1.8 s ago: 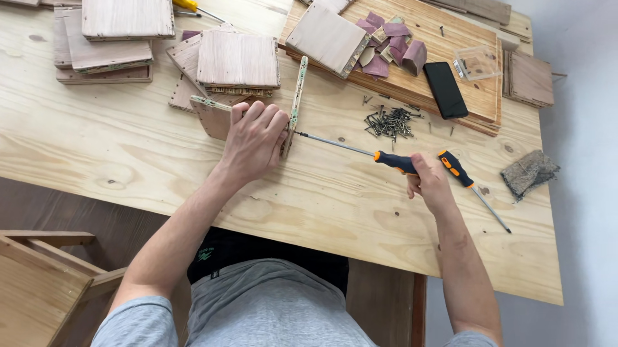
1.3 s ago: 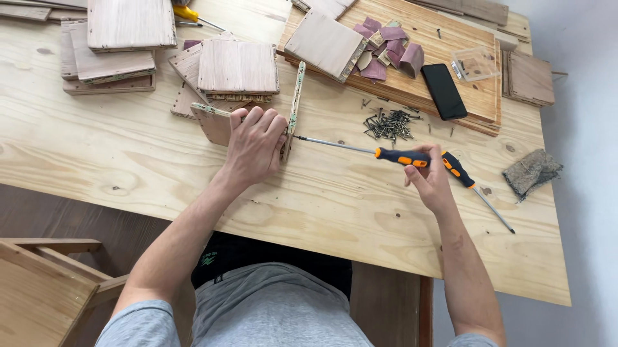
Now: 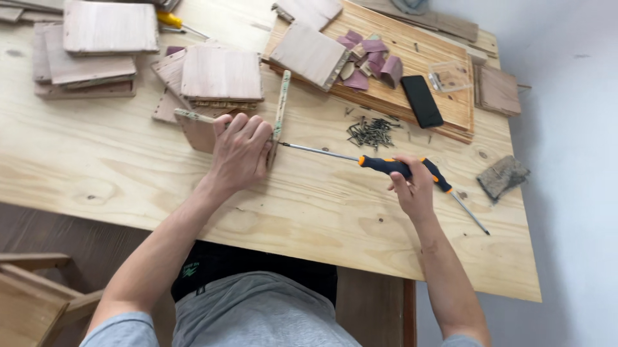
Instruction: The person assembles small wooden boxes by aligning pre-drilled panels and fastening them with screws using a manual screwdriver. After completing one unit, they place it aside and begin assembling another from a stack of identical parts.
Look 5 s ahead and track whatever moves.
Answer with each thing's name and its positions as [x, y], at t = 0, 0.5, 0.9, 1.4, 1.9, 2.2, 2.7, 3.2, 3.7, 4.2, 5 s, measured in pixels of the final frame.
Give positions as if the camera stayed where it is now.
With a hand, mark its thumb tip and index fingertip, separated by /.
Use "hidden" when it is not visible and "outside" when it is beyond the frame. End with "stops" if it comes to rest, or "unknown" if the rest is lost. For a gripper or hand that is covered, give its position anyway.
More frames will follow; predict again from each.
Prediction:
right hand: [391, 174]/[395, 156] [398, 168]/[385, 167] [399, 164]/[384, 165] [394, 166]/[381, 167] [389, 168]/[390, 155] [393, 167]/[390, 156] [392, 173]/[394, 156] [392, 172]/[392, 161] [396, 165]/[383, 163] [399, 169]/[385, 167] [388, 182]/[386, 165]

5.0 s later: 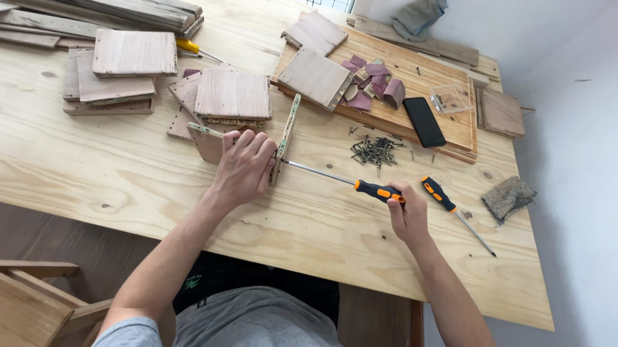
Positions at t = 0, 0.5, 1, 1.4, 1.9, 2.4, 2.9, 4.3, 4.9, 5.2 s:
black and orange screwdriver: [358, 185] [360, 184] [356, 183] [356, 185] [354, 183] [353, 184] [352, 185] [349, 169] stops
L-shaped wooden panel assembly: [265, 146] [266, 145] [264, 144] [262, 146] [262, 146] [261, 146] [259, 147] [292, 135] [275, 177] [276, 193]
left hand: [274, 161]/[269, 156] [274, 161]/[270, 155] [274, 161]/[269, 156] [274, 161]/[269, 156] [272, 159]/[268, 155] [270, 164]/[265, 156] [269, 164]/[264, 157] [265, 114]/[262, 124] [276, 161]/[266, 108] [279, 166]/[272, 169]
right hand: [388, 200]/[387, 184] [395, 201]/[393, 183] [390, 195]/[385, 185] [385, 199]/[384, 185] [390, 196]/[384, 184] [390, 193]/[382, 190] [390, 189]/[380, 189] [318, 191]/[316, 178] [289, 193]/[292, 181] [276, 214]/[281, 195]

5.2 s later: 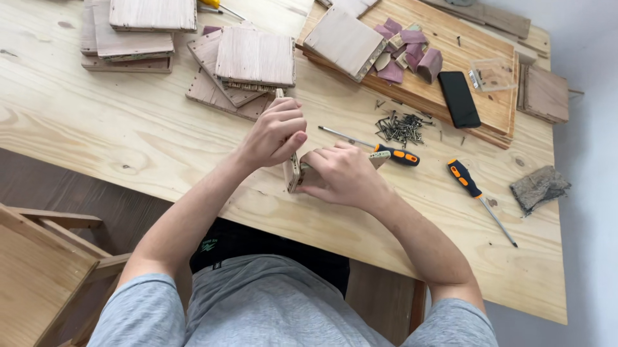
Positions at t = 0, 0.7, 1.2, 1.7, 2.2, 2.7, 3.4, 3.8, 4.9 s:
L-shaped wooden panel assembly: [301, 164] [301, 165] [290, 153] [290, 152] [307, 144] [306, 143] [305, 141] [307, 132] [331, 111]
left hand: [308, 136]/[298, 139] [300, 149]/[287, 146] [298, 167]/[281, 149] [302, 169]/[290, 150] [321, 162]/[305, 158] [323, 166]/[309, 157] [313, 166]/[304, 158] [315, 139]/[310, 132] [309, 163]/[309, 159]
right hand: [300, 185]/[307, 166] [296, 185]/[304, 169] [290, 177]/[293, 152] [310, 146]/[306, 116] [308, 112]/[339, 89] [309, 138]/[314, 104] [306, 126]/[323, 97] [398, 110]/[395, 105] [382, 98]/[375, 97]

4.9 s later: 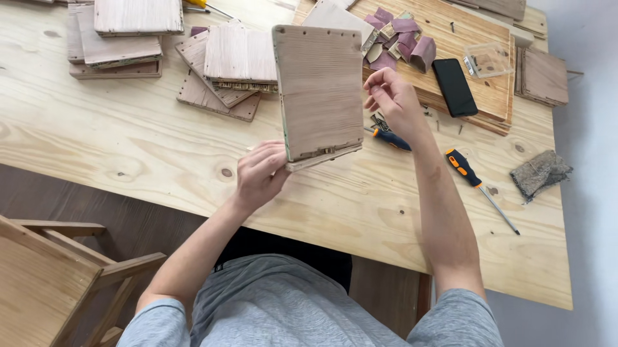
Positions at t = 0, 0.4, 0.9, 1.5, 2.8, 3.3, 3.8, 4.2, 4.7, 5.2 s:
L-shaped wooden panel assembly: [319, 106] [307, 110] [310, 111] [313, 107] [306, 143] [302, 141] [336, 136] [338, 130] [337, 125] [336, 125]
pre-drilled square plywood panel: [241, 54] [241, 54] [241, 54] [241, 54] [241, 54] [241, 54] [241, 54] [241, 54] [243, 60] [250, 69]
left hand: [300, 160]/[299, 156] [298, 173]/[303, 175] [304, 175]/[307, 177] [309, 169]/[307, 167] [309, 167]/[288, 146] [288, 146]/[247, 105] [298, 163]/[304, 153] [233, 46]/[228, 45] [247, 72]/[202, 46] [213, 52]/[214, 29]
right hand: [372, 90]/[365, 89] [370, 93]/[369, 92] [370, 96]/[369, 95] [389, 95]/[388, 94] [402, 113]/[397, 112] [364, 107]/[365, 98] [339, 136]/[340, 122] [350, 118]/[353, 124] [347, 120]/[343, 105] [349, 119]/[342, 103]

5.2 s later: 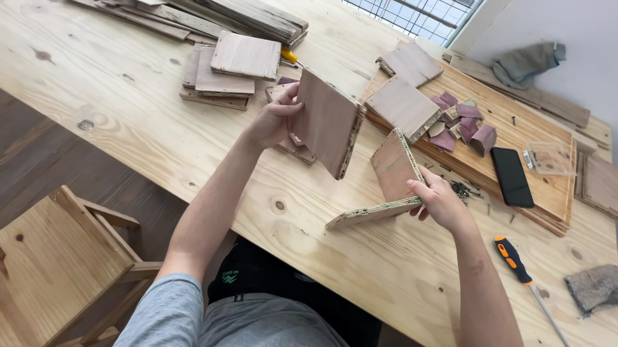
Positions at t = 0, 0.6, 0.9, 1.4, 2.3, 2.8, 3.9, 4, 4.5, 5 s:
L-shaped wooden panel assembly: [391, 186] [393, 186] [394, 187] [391, 159] [381, 163] stops
pre-drilled square plywood panel: [326, 121] [338, 115] [329, 142] [303, 156] [336, 199] [326, 199] [314, 101] [315, 102] [321, 104] [321, 104]
left hand: [301, 102]/[306, 85] [313, 106]/[311, 87] [334, 146]/[336, 133] [292, 167]/[282, 156] [340, 204]/[338, 198] [324, 216]/[321, 207] [308, 109]/[325, 107] [306, 114]/[325, 111] [305, 119]/[302, 102] [317, 153]/[282, 90]
right hand: [409, 184]/[402, 168] [410, 184]/[403, 177] [411, 184]/[404, 167] [421, 166]/[424, 154] [354, 209]/[355, 195] [349, 217]/[347, 204] [336, 213]/[335, 193] [336, 213]/[335, 193] [333, 217]/[340, 180] unknown

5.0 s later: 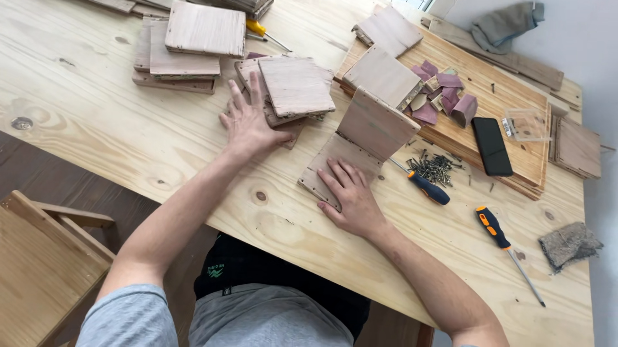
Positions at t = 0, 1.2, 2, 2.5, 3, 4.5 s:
pre-drilled square plywood panel: [206, 29] [206, 29] [206, 29] [206, 29] [206, 29] [210, 77]
left hand: [297, 140]/[252, 72] [260, 118]/[241, 84] [275, 122]/[273, 105] [271, 119]/[263, 107] [267, 112]/[256, 102] [155, 64]/[156, 57]

